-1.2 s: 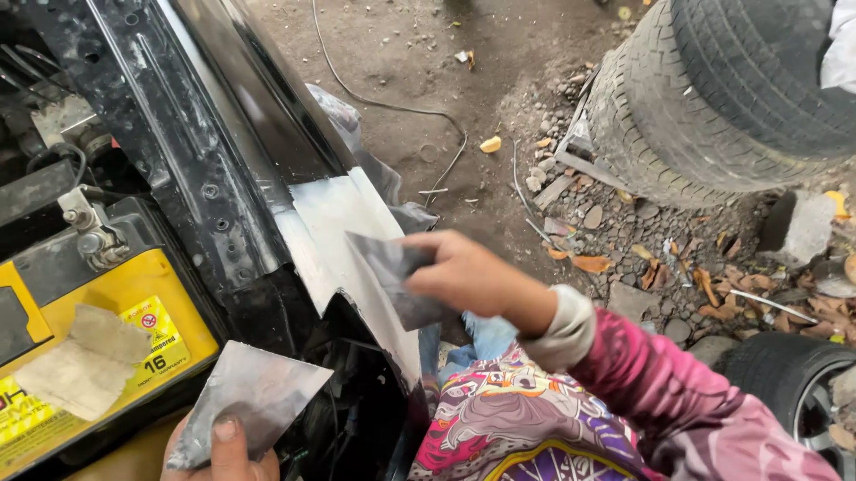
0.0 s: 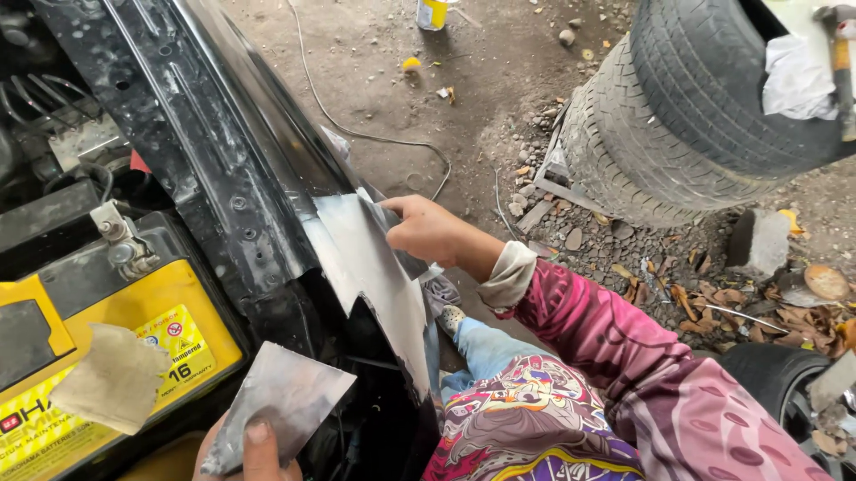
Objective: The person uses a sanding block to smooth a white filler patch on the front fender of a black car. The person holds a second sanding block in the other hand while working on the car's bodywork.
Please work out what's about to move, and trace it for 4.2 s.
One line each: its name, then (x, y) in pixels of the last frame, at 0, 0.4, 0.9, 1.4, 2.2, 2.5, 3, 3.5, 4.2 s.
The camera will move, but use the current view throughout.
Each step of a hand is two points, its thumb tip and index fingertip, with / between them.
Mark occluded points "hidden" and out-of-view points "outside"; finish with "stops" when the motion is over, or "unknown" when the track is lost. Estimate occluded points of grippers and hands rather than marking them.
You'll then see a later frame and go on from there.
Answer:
dark metal putty spreader: (395, 238) (387, 259) (395, 378) (454, 261) (429, 318) (432, 350) (457, 343) (426, 271) (432, 369)
wide silver metal putty spreader: (278, 405) (283, 386) (295, 419) (163, 433) (225, 401) (232, 390) (227, 392) (233, 385) (262, 363)
left hand: (262, 416)/(260, 390) (268, 404)/(257, 377) (285, 462)/(265, 438) outside (194, 422)/(168, 387) (200, 415)/(165, 378) (197, 414)/(157, 376) (199, 408)/(173, 374) (231, 373)/(218, 353)
right hand: (392, 242)/(363, 227) (398, 272)/(357, 239) (462, 408)/(409, 380) (468, 283)/(439, 248) (444, 341)/(423, 308) (445, 372)/(427, 332) (475, 360)/(449, 325) (442, 283)/(417, 260) (451, 393)/(431, 348)

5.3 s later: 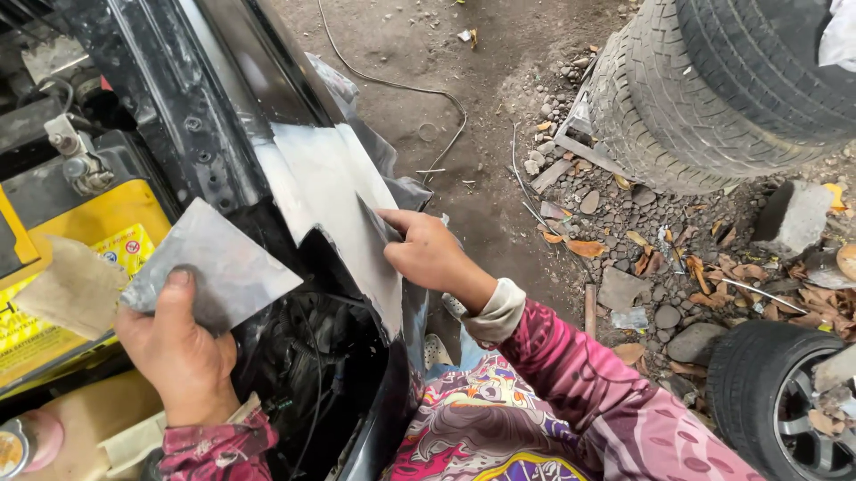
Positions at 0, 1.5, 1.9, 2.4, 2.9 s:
dark metal putty spreader: (377, 224) (548, 471) (648, 377) outside outside
wide silver metal putty spreader: (211, 269) (485, 454) outside (525, 451) outside
left hand: (178, 275)/(167, 250) outside/(468, 427) outside/(504, 467) (527, 477)/(510, 427) outside
right hand: (394, 248)/(371, 214) outside (630, 412)/(620, 386) outside/(547, 475) outside/(529, 477)

